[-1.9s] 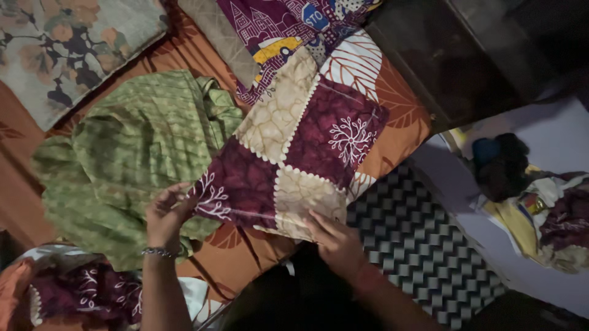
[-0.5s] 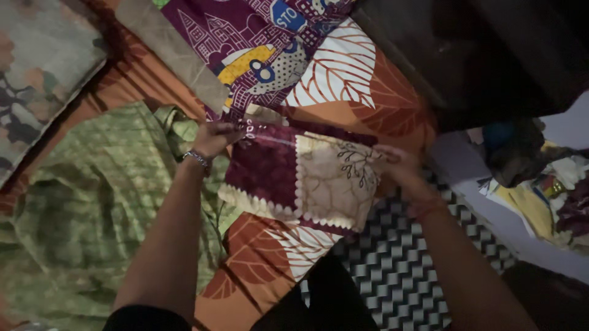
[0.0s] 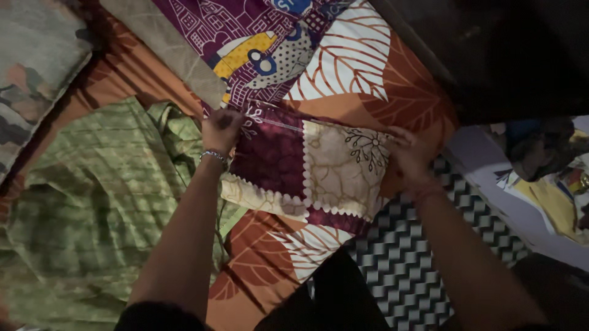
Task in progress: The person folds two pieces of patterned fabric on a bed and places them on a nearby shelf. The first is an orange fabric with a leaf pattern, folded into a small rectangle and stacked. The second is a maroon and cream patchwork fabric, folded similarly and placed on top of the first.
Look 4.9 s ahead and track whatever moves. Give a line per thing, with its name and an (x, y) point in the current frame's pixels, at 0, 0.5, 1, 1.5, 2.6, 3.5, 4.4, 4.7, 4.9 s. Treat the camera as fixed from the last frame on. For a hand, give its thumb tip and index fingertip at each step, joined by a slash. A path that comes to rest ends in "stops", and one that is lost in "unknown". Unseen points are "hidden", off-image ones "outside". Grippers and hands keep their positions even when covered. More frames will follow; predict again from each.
maroon and cream patchwork fabric: (305, 167) (305, 170) (303, 172) (309, 171) (309, 169) (307, 173) (280, 156) (278, 164) (273, 170)
left hand: (242, 115)/(239, 115) (230, 188)/(227, 181) (232, 210)/(227, 196) (293, 200)/(289, 176) (295, 155)/(284, 124) (280, 185)/(268, 162) (210, 169)/(243, 158) (250, 197)/(250, 169) (245, 207)/(243, 170)
right hand: (384, 140)/(388, 128) (378, 193)/(381, 183) (355, 224)/(365, 206) (327, 205)/(331, 186) (334, 164)/(339, 140) (354, 210)/(376, 196) (246, 211)/(268, 165) (286, 199)/(305, 173) (279, 196)/(294, 166)

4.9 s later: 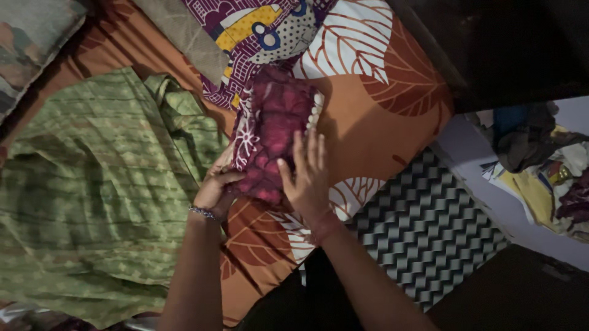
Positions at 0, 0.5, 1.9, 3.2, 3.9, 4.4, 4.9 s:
maroon and cream patchwork fabric: (274, 136) (271, 141) (270, 126) (295, 116) (308, 160) (310, 150) (308, 152)
left hand: (246, 174)/(244, 137) (242, 182)/(238, 174) (296, 175)/(244, 141) (259, 144)/(269, 140) (232, 149)/(229, 147) (303, 148)/(302, 122) (303, 151)/(302, 123)
right hand: (280, 163)/(297, 132) (272, 159)/(280, 128) (271, 113)/(276, 77) (299, 134)/(301, 106) (314, 201)/(310, 182) (311, 147)/(317, 127) (311, 147)/(316, 126)

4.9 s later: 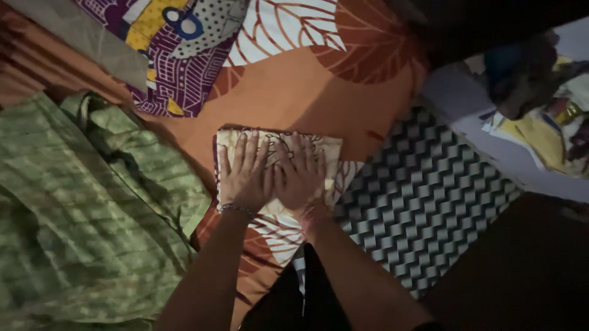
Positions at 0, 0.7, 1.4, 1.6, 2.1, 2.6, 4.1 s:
maroon and cream patchwork fabric: (276, 170) (281, 170) (277, 163) (279, 163) (280, 159) (279, 157) (284, 164)
left hand: (272, 169)/(264, 138) (263, 163)/(238, 134) (239, 174)/(205, 162) (276, 178)/(265, 151) (273, 167)/(247, 137) (292, 169)/(287, 140) (273, 165)/(243, 137)
right hand: (278, 164)/(281, 139) (308, 158)/(329, 134) (319, 175)/(348, 157) (294, 173)/(304, 144) (309, 160)/(330, 134) (292, 172)/(296, 141) (320, 180)/(352, 161)

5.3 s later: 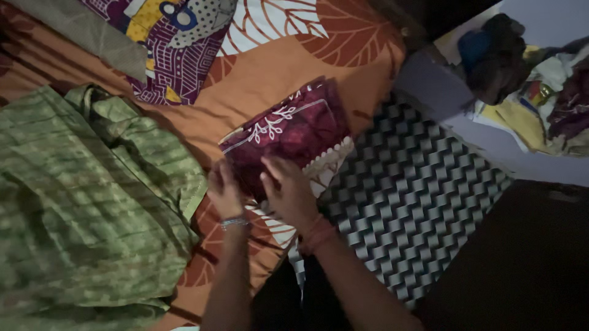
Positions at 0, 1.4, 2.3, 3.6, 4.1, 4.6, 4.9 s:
maroon and cream patchwork fabric: (287, 138) (283, 125) (304, 157) (442, 289) outside outside outside
left hand: (222, 161)/(225, 157) (263, 150)/(233, 138) (246, 162)/(237, 153) (329, 273)/(392, 199) outside outside outside
right hand: (265, 179)/(265, 160) (321, 112)/(334, 86) (371, 144)/(363, 129) outside outside outside outside

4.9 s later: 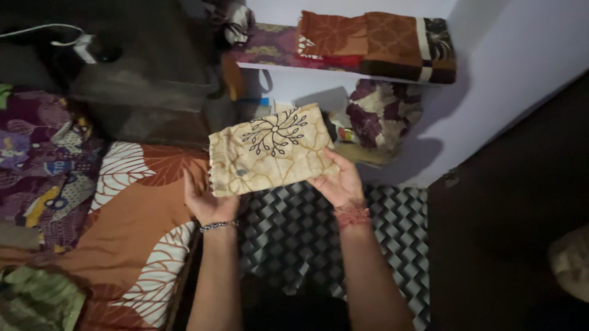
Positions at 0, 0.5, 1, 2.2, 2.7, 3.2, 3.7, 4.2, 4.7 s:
maroon and cream patchwork fabric: (272, 150) (303, 86) (323, 18) outside (334, 3) (321, 7) outside outside outside
left hand: (183, 168)/(200, 157) (232, 115)/(239, 103) (257, 46)/(265, 37) outside (297, 15)/(287, 11) (281, 26)/(271, 24) outside (321, 7)/outside (320, 14)/(314, 4)
right hand: (327, 150)/(312, 141) (351, 78)/(330, 77) (364, 17)/(347, 19) (367, 1)/outside (357, 20)/(355, 16) (346, 24)/(350, 22) outside (324, 10)/(327, 1) (327, 9)/outside

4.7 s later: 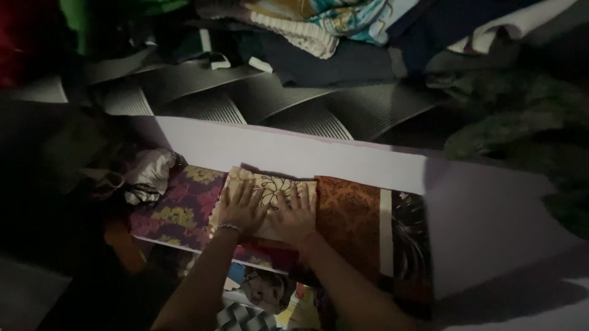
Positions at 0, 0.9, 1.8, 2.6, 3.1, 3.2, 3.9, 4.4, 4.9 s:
maroon and cream patchwork fabric: (267, 204) (265, 212) (272, 286) stops
left hand: (264, 207)/(261, 187) (262, 240)/(250, 216) outside outside outside outside outside outside unknown
right hand: (269, 211)/(278, 189) (273, 246)/(282, 221) outside/(224, 327) outside outside outside outside outside unknown

